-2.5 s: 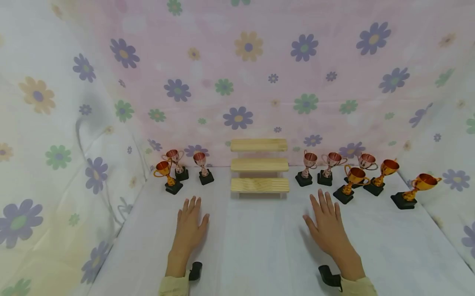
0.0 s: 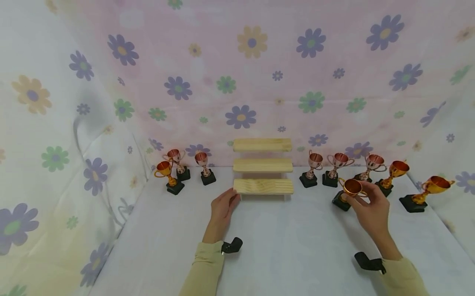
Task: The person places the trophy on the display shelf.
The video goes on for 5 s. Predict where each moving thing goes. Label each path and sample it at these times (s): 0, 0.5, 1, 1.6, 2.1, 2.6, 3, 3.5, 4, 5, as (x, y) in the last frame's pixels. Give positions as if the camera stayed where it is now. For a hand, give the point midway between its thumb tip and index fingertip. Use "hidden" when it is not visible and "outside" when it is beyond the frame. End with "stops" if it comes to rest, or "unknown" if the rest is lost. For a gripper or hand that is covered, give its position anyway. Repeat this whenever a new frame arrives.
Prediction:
gold trophy with black base: (347, 194) (327, 200) (303, 193) (280, 175) (263, 158) (255, 143) (248, 132) (242, 129) stops
right hand: (346, 188) (324, 194) (300, 187) (279, 167) (262, 149) (253, 133) (243, 120) (236, 117) (237, 119) (290, 148)

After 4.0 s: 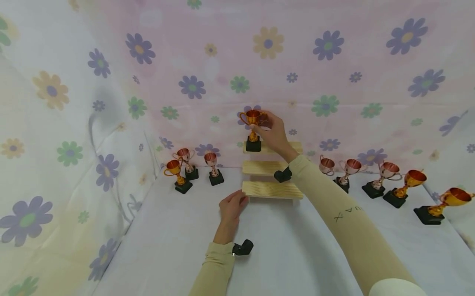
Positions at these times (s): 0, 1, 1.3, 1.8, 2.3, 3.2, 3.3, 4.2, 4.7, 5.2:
rose-gold trophy with black base: (325, 169) (325, 169) (325, 169) (325, 169) (326, 177) (320, 176) (321, 177) (323, 191) (329, 195) (320, 194)
right hand: (248, 120) (302, 151) (324, 162) (322, 176) (321, 171) (315, 164) (316, 164) (319, 181) (326, 184) (321, 183)

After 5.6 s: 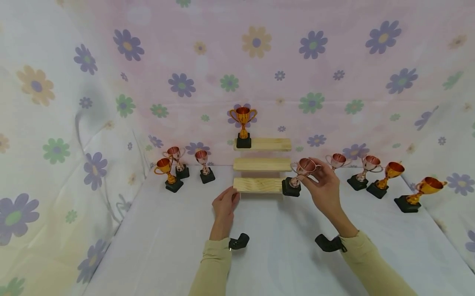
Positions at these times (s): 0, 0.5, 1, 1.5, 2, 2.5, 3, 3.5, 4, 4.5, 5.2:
rose-gold trophy with black base: (298, 177) (281, 155) (270, 130) (265, 128) stops
right hand: (299, 169) (282, 146) (269, 118) (261, 116) (259, 116) (259, 118) (271, 126) (307, 130) (332, 151) (338, 161) (337, 160)

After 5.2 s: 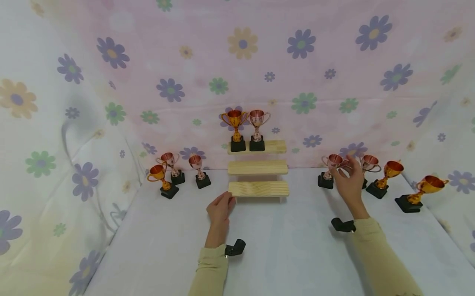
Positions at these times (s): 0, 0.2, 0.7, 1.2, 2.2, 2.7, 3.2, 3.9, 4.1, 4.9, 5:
rose-gold trophy with black base: (330, 171) (329, 172) (326, 173) (319, 172) (299, 152) (287, 136) (277, 130) stops
right hand: (333, 161) (330, 162) (324, 166) (317, 164) (299, 143) (288, 125) (276, 117) (274, 118) (275, 118) (284, 130) (292, 135)

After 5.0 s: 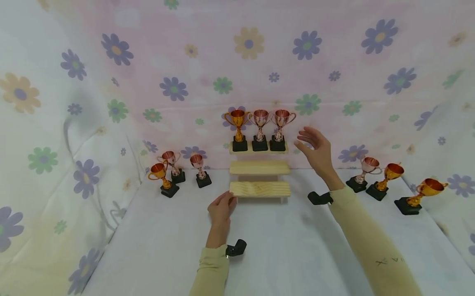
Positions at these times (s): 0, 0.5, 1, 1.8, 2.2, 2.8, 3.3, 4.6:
rose-gold trophy with black base: (362, 174) (362, 174) (362, 174) (362, 173) (357, 174) (331, 170) (308, 166) (243, 155)
right hand: (295, 136) (332, 174) (363, 180) (358, 163) (353, 162) (327, 162) (305, 158) (237, 144)

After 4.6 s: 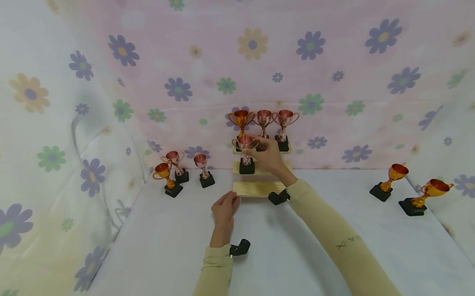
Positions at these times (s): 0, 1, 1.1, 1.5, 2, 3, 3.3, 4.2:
gold trophy with black base: (389, 182) (389, 182) (389, 182) (389, 182) (389, 182) (389, 182) (389, 182) (378, 180)
right hand: (240, 144) (243, 154) (245, 156) (263, 167) (312, 181) (387, 183) (391, 174) (374, 168)

